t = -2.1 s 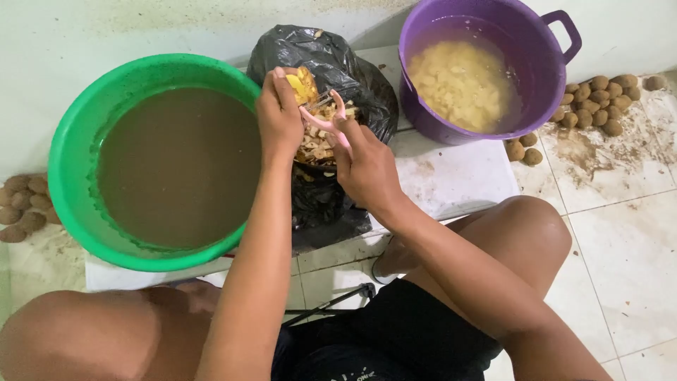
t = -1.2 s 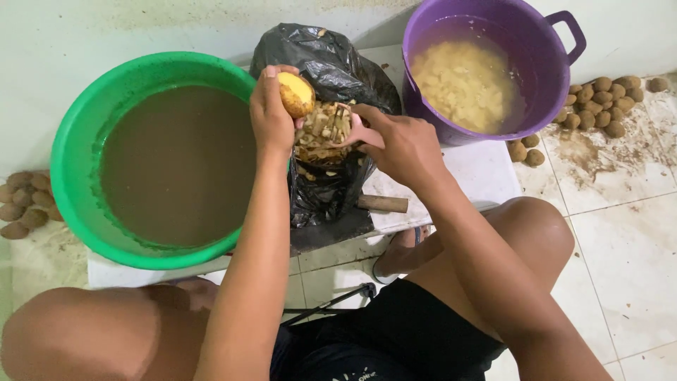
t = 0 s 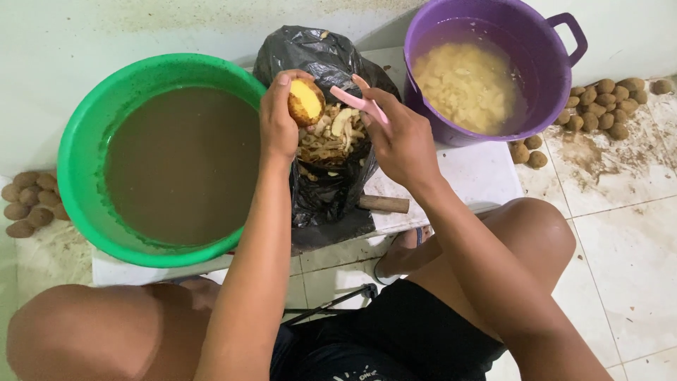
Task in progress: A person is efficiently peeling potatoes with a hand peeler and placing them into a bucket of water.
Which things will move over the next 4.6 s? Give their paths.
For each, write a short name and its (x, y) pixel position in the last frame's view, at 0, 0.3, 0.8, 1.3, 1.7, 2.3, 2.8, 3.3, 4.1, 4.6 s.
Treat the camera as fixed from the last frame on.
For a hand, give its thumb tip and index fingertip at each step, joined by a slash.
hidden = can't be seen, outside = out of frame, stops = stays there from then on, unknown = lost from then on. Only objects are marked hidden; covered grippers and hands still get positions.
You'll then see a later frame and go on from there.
partly peeled yellow potato: (306, 102) (310, 101) (318, 106) (314, 110) (311, 104) (304, 93) (311, 94) (307, 87) (300, 87) (300, 87)
pink Y-shaped peeler: (367, 105) (362, 107) (343, 106) (337, 115) (335, 118) (338, 118) (342, 113) (341, 116) (378, 111) (394, 150)
left hand: (284, 78)/(311, 85) (291, 78)/(318, 86) (297, 76)/(326, 84) (299, 80)/(317, 97) (296, 80)/(314, 90) (283, 73)/(304, 92) (294, 76)/(307, 80) (288, 75)/(298, 74) (280, 71)/(291, 75) (279, 72)/(293, 76)
right hand: (371, 119)/(366, 98) (360, 119)/(355, 97) (347, 120)/(340, 98) (341, 131)/(334, 102) (338, 136)/(334, 106) (344, 136)/(338, 105) (344, 131)/(342, 98) (344, 133)/(341, 104) (366, 134)/(375, 94) (392, 166)/(407, 153)

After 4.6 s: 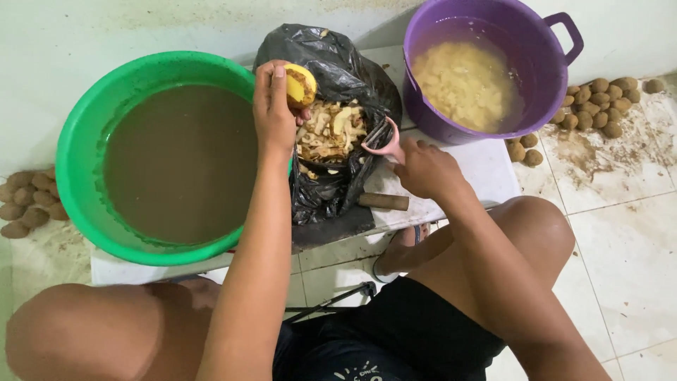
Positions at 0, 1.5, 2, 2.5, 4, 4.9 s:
partly peeled yellow potato: (299, 86) (310, 76) (297, 67) (299, 68) (326, 90) (324, 94)
pink Y-shaped peeler: (392, 149) (374, 141) (374, 141) (374, 141) (357, 88) (355, 95)
left hand: (279, 70)/(292, 74) (286, 54)/(297, 57) (282, 55)/(292, 59) (286, 50)/(296, 51) (305, 75)/(322, 69) (306, 76)/(325, 74)
right hand: (391, 164)/(406, 152) (281, 31)/outside unknown

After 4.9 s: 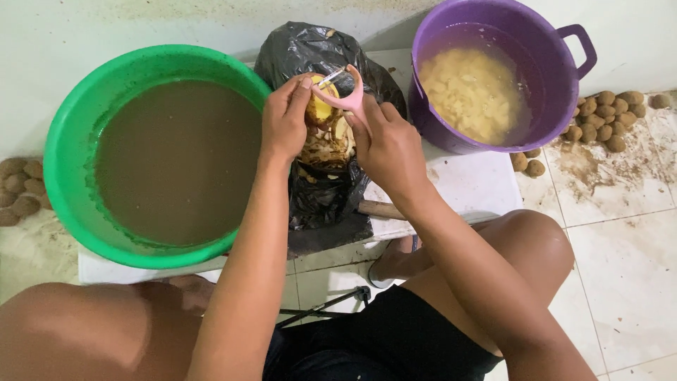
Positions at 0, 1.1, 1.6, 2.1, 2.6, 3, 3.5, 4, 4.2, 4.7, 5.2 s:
partly peeled yellow potato: (322, 98) (312, 97) (314, 96) (309, 85) (316, 93) (315, 92) (316, 90) (325, 99) (322, 98) (314, 93) (316, 92)
pink Y-shaped peeler: (353, 103) (350, 112) (349, 116) (347, 125) (362, 111) (360, 111) (360, 112) (365, 111) (362, 113) stops
left hand: (303, 78)/(324, 77) (290, 80)/(310, 73) (299, 77)/(310, 78) (288, 74)/(303, 73) (316, 82)/(324, 79) (314, 82)/(319, 71) (313, 82)/(315, 71) (321, 88)/(329, 68) (320, 88)/(326, 71) (308, 82)/(313, 66) (311, 83)/(316, 67)
right hand: (349, 118)/(362, 100) (347, 127)/(359, 108) (346, 129)/(356, 113) (346, 139)/(355, 121) (361, 126)/(363, 126) (358, 127)/(361, 123) (358, 128)/(361, 125) (361, 125)/(364, 113) (357, 126)/(364, 116) (350, 126)/(353, 116) (356, 128)/(357, 120)

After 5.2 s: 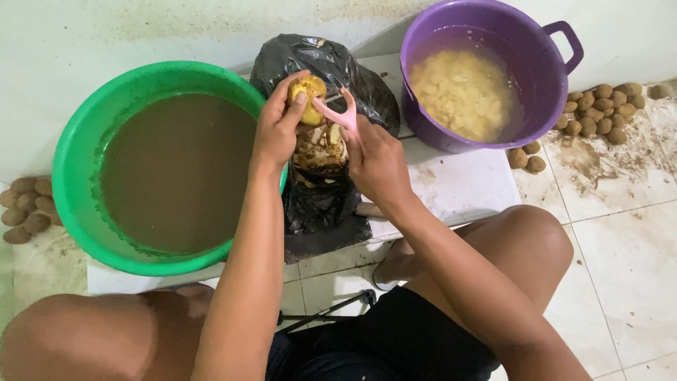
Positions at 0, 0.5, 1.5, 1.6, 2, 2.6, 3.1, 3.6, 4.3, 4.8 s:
partly peeled yellow potato: (308, 99) (316, 101) (304, 96) (308, 98) (311, 100) (307, 102) (322, 116) (326, 117) (321, 109) (310, 105)
pink Y-shaped peeler: (347, 120) (352, 112) (350, 115) (352, 113) (354, 112) (367, 124) (367, 111) (373, 104) (370, 110) (375, 108)
left hand: (303, 91)/(308, 76) (314, 97)/(316, 77) (302, 94)/(300, 77) (309, 99)/(307, 78) (308, 98)/(309, 78) (313, 102)/(310, 81) (333, 129)/(328, 93) (343, 130)/(331, 95) (308, 101)/(326, 85) (315, 108)/(302, 88)
right hand: (348, 132)/(349, 124) (351, 126)/(353, 124) (351, 130)/(352, 112) (353, 128)/(354, 106) (355, 127)/(359, 109) (370, 137)/(374, 129) (367, 125)/(375, 105) (368, 120)/(382, 107) stops

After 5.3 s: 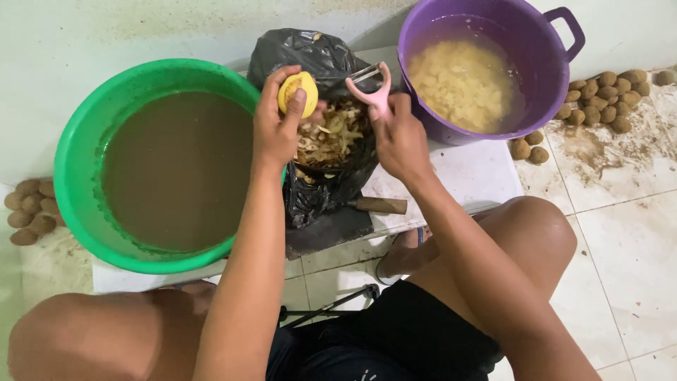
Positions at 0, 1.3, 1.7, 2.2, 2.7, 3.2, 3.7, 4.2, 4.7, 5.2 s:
partly peeled yellow potato: (298, 94) (307, 98) (310, 101) (309, 101) (305, 100) (304, 99) (301, 97) (299, 95) (298, 97) (282, 98)
pink Y-shaped peeler: (379, 99) (338, 109) (336, 111) (333, 113) (330, 117) (331, 118) (332, 121) (330, 123) (329, 128) (332, 137)
left hand: (302, 91)/(302, 71) (298, 94)/(309, 69) (298, 96)/(312, 70) (296, 96)/(310, 74) (289, 95)/(305, 74) (287, 93)/(303, 73) (284, 89)/(300, 70) (280, 87)/(296, 67) (278, 81)/(307, 76) (262, 81)/(298, 80)
right hand: (373, 113)/(383, 111) (342, 126)/(346, 109) (340, 127)/(342, 112) (334, 130)/(336, 113) (332, 136)/(333, 116) (333, 138)/(334, 115) (332, 142)/(335, 117) (332, 144)/(333, 120) (333, 147)/(331, 126) (337, 150)/(336, 141)

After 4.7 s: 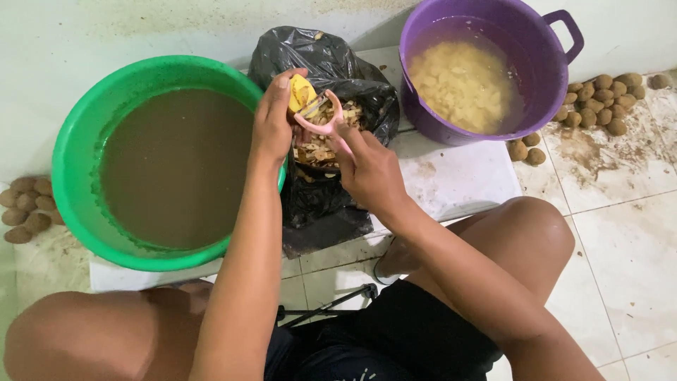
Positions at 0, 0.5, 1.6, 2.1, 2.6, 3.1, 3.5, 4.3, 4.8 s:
partly peeled yellow potato: (301, 96) (286, 97) (299, 102) (297, 103) (295, 105) (293, 101) (293, 100) (297, 95) (297, 96)
pink Y-shaped peeler: (332, 128) (336, 137) (366, 120) (365, 115) (337, 111) (328, 123) (329, 128) stops
left hand: (283, 81)/(311, 76) (266, 80)/(302, 79) (284, 89)/(310, 80) (279, 89)/(307, 81) (272, 82)/(301, 83) (267, 80)/(295, 80) (267, 82)/(289, 77) (279, 83)/(297, 70) (281, 84)/(291, 73)
right hand: (336, 147)/(335, 126) (340, 150)/(339, 141) (383, 129)/(363, 113) (372, 127)/(374, 99) (342, 127)/(339, 103) (335, 142)/(330, 111) (333, 148)/(332, 115) (336, 149)/(338, 115) (331, 153)/(334, 119)

